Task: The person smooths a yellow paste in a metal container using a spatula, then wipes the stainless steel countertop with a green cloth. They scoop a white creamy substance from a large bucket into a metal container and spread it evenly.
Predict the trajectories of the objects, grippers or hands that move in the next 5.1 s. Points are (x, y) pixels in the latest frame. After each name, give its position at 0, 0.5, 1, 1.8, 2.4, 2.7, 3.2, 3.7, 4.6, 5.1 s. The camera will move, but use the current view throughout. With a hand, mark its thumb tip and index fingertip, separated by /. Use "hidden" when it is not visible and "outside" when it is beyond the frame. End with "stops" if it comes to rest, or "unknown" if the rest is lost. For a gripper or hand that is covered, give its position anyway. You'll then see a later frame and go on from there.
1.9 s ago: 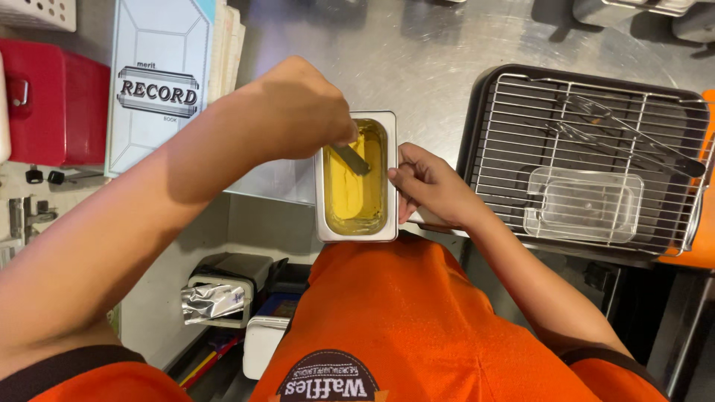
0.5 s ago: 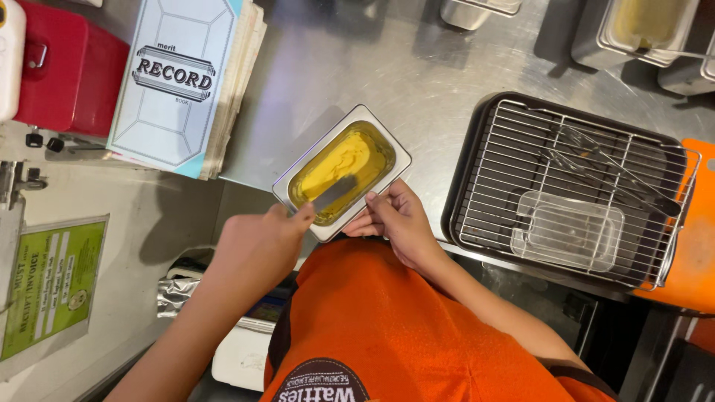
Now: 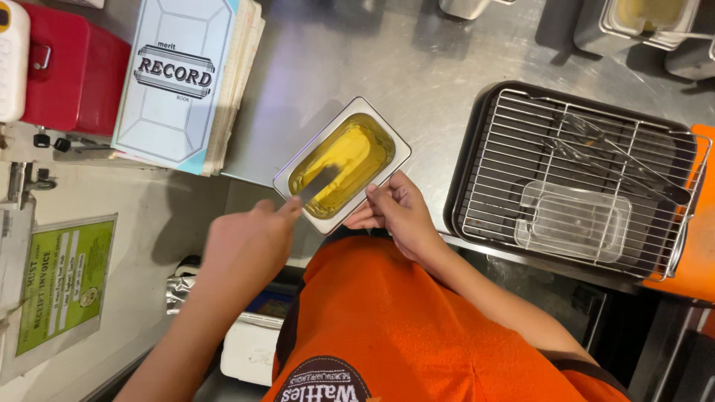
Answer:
metal container of yellow paste: (342, 165) (344, 168) (349, 166) (349, 168) (348, 168) (348, 169) (353, 166) (356, 167) (366, 167) (366, 167)
metal spatula: (314, 186) (310, 206) (333, 163) (307, 194) (318, 182) (305, 201) (312, 201) (318, 200) (324, 214) (324, 214)
clear plastic lid: (573, 221) (573, 221) (573, 221) (573, 221) (573, 221) (573, 221) (573, 221) (573, 221) (564, 228) (559, 225)
left hand: (285, 220)/(298, 200) (279, 236)/(286, 228) (302, 204)/(315, 173) (277, 219)/(284, 213) (282, 208)/(298, 190) (273, 220)/(292, 199) (293, 208)/(292, 212) (321, 237)/(303, 209) (303, 132)/(307, 110) (251, 147)/(258, 138)
right hand: (373, 185)/(372, 192) (372, 186)/(371, 191) (371, 186)/(370, 191) (372, 186)/(368, 190) (371, 185)/(368, 189) (370, 185)/(368, 190) (371, 186)/(372, 193) (371, 186)/(367, 187) (541, 267)/(542, 179) (534, 259)/(534, 174)

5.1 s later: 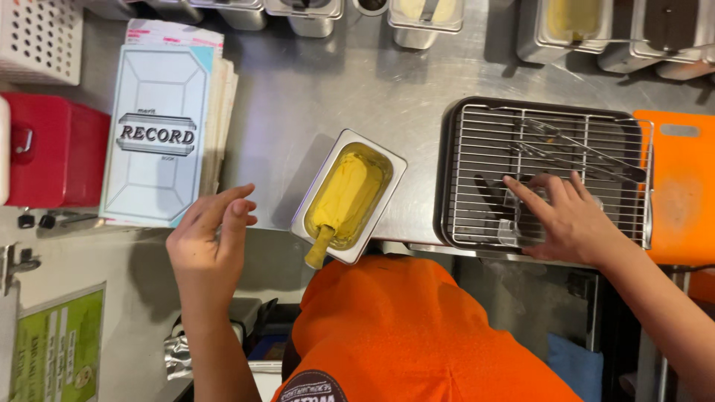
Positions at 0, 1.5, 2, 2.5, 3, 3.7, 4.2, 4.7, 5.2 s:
metal container of yellow paste: (350, 195) (349, 200) (471, 103) (499, 30) outside outside outside stops
clear plastic lid: (538, 218) outside stops
left hand: (241, 196)/(246, 186) (308, 211)/(302, 192) (431, 125)/(428, 113) (466, 45)/(468, 45) (453, 48)/(456, 46) (459, 32)/(459, 30) (442, 113)/(451, 93) (507, 246)/(534, 154) (495, 314)/(544, 244)
right hand: (522, 253)/(505, 175) (390, 222)/(387, 212) (497, 147)/(507, 119) (529, 65)/(522, 49) (514, 59)/(511, 50) (518, 45)/(513, 45) (503, 152)/(471, 138) (552, 181)/(516, 162) (568, 261)/(543, 247)

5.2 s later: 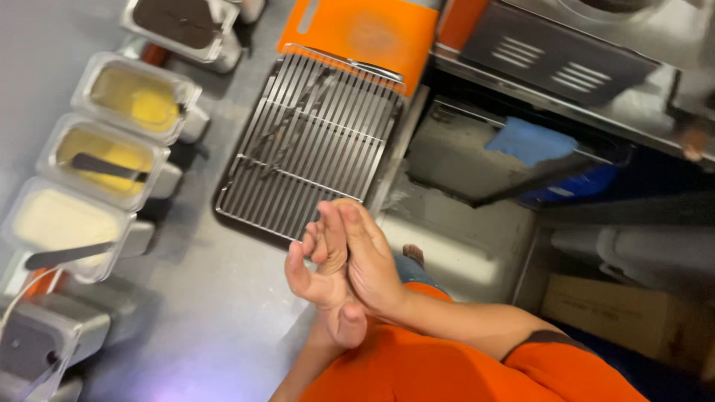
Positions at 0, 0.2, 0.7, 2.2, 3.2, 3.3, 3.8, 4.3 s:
left hand: (360, 322)/(307, 257) (421, 344)/(366, 261) (635, 232)/(622, 182) outside outside outside outside outside
right hand: (351, 210)/(329, 232) (396, 198)/(397, 253) (649, 273)/(647, 209) outside/(650, 388) outside outside outside outside

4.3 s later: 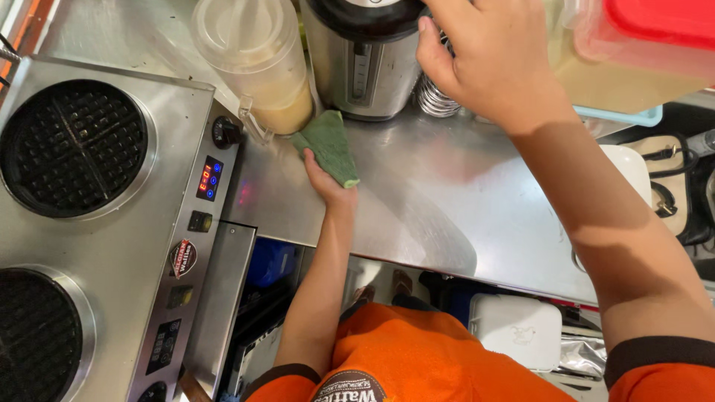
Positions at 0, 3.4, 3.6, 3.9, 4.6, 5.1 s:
green cloth: (330, 147) (326, 177) (417, 183) (429, 143) (426, 140) (443, 144)
left hand: (305, 151)/(316, 132) (366, 193)/(350, 159) (440, 210)/(438, 173) (460, 166)/(452, 131) (451, 157)/(441, 125) (461, 161)/(449, 129)

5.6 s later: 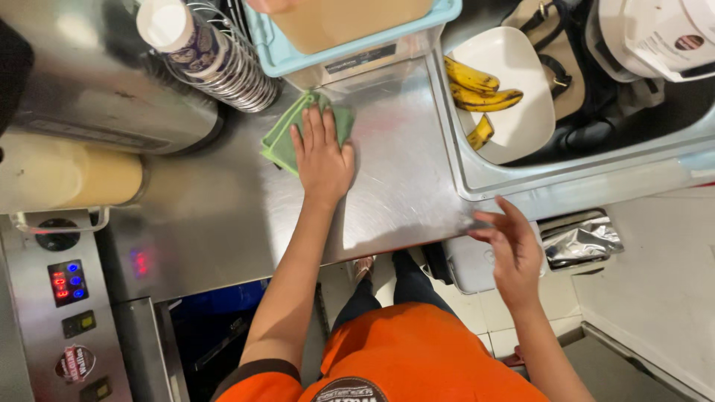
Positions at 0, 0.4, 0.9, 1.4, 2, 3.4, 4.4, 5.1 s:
green cloth: (306, 134) (389, 89) (255, 209) (463, 201) outside (417, 122) (570, 164) (275, 140)
left hand: (338, 141)/(315, 110) (418, 122)/(412, 80) (290, 228)/(279, 195) (475, 249)/(505, 212) outside (448, 156)/(455, 128) (587, 192)/(605, 148) (316, 144)/(296, 117)
right hand: (497, 233)/(500, 200) (486, 244)/(483, 212) (506, 260)/(498, 233) (543, 321)/(541, 297) (620, 311)/(622, 291) (641, 183)/(676, 188) (653, 184)/(685, 185) (648, 182)/(678, 182)

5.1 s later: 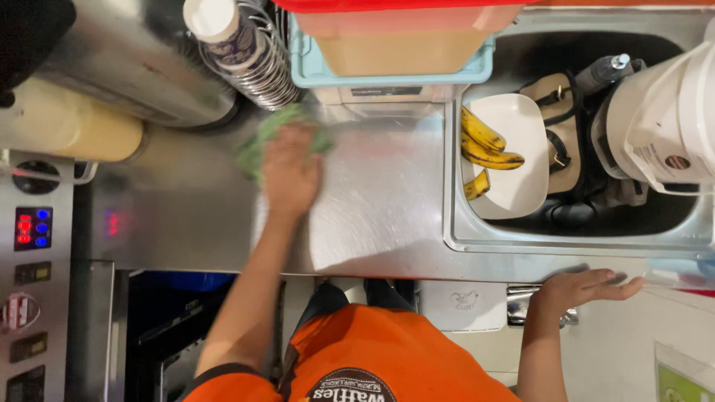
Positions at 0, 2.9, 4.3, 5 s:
green cloth: (283, 145) (163, 170) (188, 173) (188, 173)
left hand: (321, 159)/(309, 128) (208, 157)/(175, 131) (306, 76)/(312, 89) (355, 156)/(395, 156)
right hand: (615, 274)/(641, 281) (604, 265)/(621, 264) (451, 88)/(487, 67) (399, 240)/(430, 195)

